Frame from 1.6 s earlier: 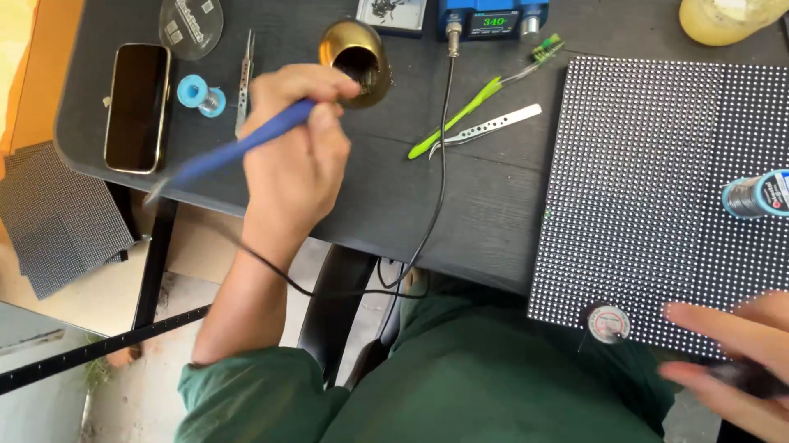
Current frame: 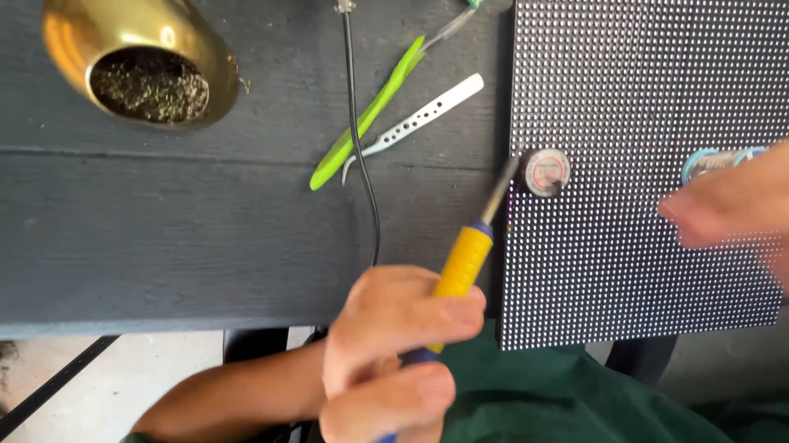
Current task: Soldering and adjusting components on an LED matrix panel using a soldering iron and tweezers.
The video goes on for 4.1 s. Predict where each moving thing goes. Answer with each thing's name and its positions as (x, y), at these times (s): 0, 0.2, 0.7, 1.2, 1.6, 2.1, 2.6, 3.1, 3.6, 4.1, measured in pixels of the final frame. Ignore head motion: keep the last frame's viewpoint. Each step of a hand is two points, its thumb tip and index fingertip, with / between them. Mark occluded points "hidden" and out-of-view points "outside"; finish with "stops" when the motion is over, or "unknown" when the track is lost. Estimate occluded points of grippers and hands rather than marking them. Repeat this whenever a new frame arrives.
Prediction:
yellow and blue soldering iron: (441, 314) (441, 284) (437, 256) (436, 242) (441, 237) (442, 234) (460, 261) (455, 269) (477, 204) (489, 207)
black tweezers: hidden (759, 284) (683, 195) (658, 164) (656, 160) (652, 163) (647, 169) (625, 188) (648, 190) (649, 193)
left hand: (418, 399)/(428, 387) (419, 370)/(428, 361) (425, 323)/(444, 283) (416, 303)/(445, 264) (416, 298)/(449, 259) (424, 276)/(455, 261) (454, 304)/(473, 281) (465, 280)/(483, 268) (540, 211)/(515, 196) (539, 200)/(522, 200)
right hand: (753, 242)/(694, 233) (745, 289)/(746, 256) (670, 205)/(638, 179) (618, 175)/(601, 158) (614, 171)/(599, 155) (616, 172)/(597, 164) (613, 177)/(595, 175) (604, 194)/(592, 190) (620, 198)/(604, 196) (619, 206)/(604, 197)

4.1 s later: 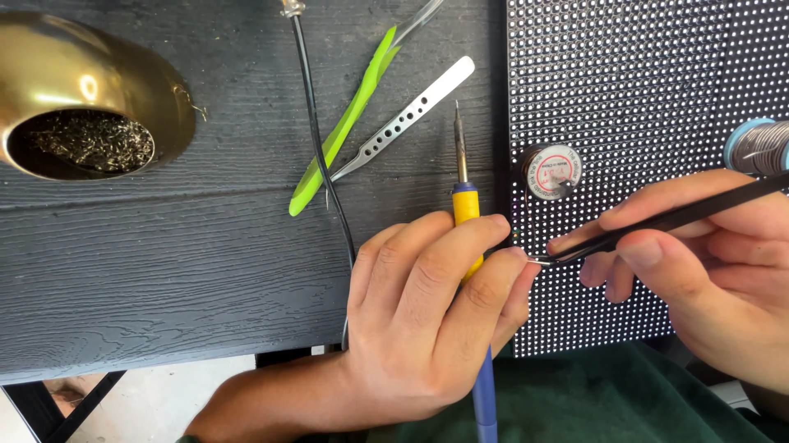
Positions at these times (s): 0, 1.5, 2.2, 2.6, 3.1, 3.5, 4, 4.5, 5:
yellow and blue soldering iron: (472, 268) (423, 355) (413, 337) (413, 332) (413, 328) (414, 327) stops
black tweezers: (672, 218) (592, 230) (579, 230) (581, 232) (581, 233) stops
left hand: (528, 264)/(512, 254) (442, 342)/(453, 354) (429, 320)/(439, 332) (430, 317)/(437, 328) (425, 315)/(437, 323) (426, 311)/(440, 320) (433, 314)/(441, 319) stops
right hand: (635, 234)/(618, 219) (569, 237)/(568, 216) (554, 236)/(551, 223) (553, 239)/(555, 228) (553, 240)/(554, 228) (549, 240)/(552, 230) stops

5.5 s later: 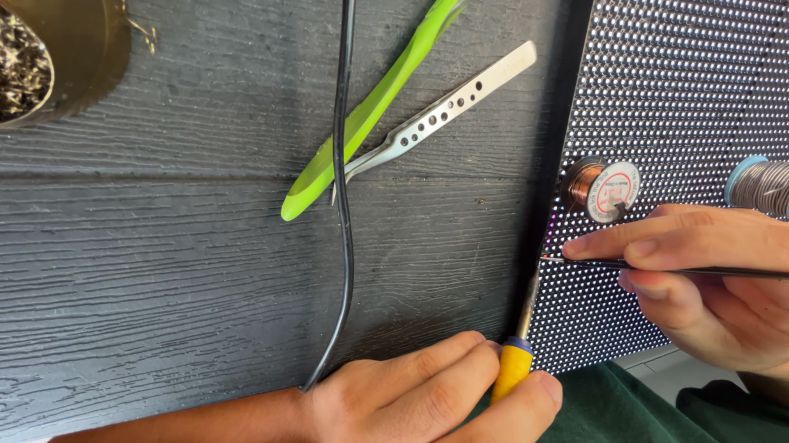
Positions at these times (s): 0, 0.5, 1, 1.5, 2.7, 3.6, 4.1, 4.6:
right hand: (649, 271)/(646, 258) (646, 269)/(643, 259) (647, 268)/(645, 254) (668, 256)/(648, 241) (657, 256)/(646, 239) (663, 260)/(641, 236) stops

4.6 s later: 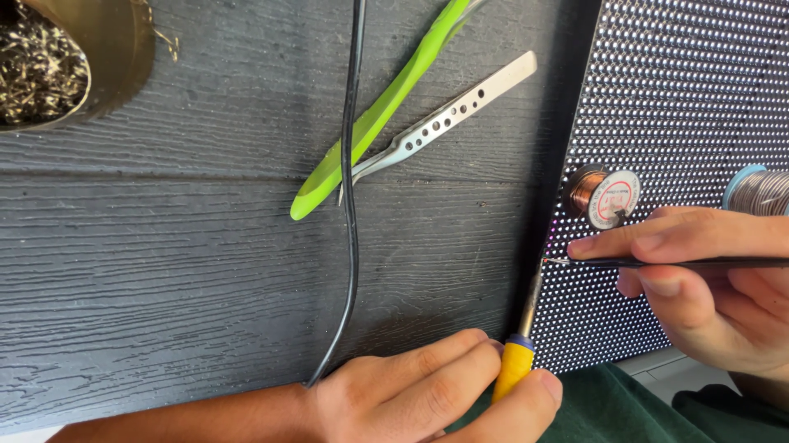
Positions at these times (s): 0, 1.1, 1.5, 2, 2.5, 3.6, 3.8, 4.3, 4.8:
yellow and blue soldering iron: (508, 386) (538, 435) outside outside outside outside (560, 429) (555, 392) (558, 387)
black tweezers: (690, 262) (780, 348) outside outside outside hidden hidden hidden hidden
blue solder wire spool: (759, 191) (759, 191) (759, 191) outside (607, 404) (647, 302) (637, 301) (621, 299) (618, 297)
left hand: (527, 365)/(550, 378) outside/(578, 428) outside outside outside outside outside/(601, 422) outside/(599, 389) outside/(601, 384)
right hand: (665, 266)/(646, 244) (732, 329)/(724, 300) outside outside outside (629, 347)/(705, 308) (634, 341)/(686, 302) (629, 336)/(660, 293) (627, 329)/(658, 291)

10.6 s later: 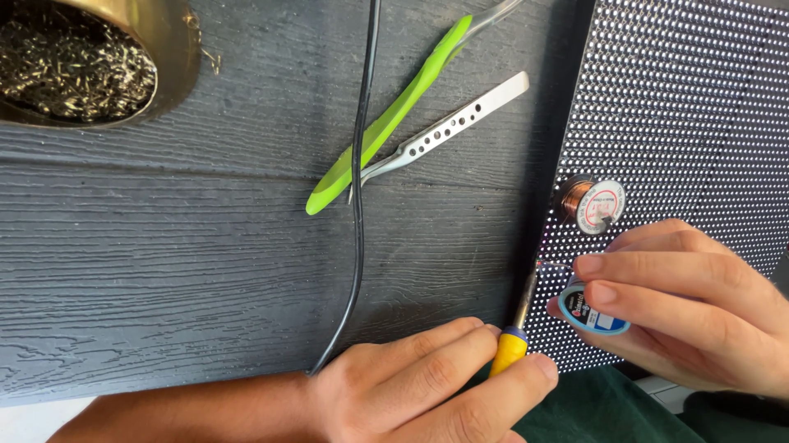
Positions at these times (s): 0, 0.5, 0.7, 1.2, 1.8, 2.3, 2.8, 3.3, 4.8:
left hand: (522, 429)/(542, 367) (522, 431)/(543, 366) (523, 433)/(543, 365) (521, 439)/(543, 368) outside/(542, 370) outside/(539, 371) (516, 439)/(535, 371) outside/(537, 369) outside/(538, 375)

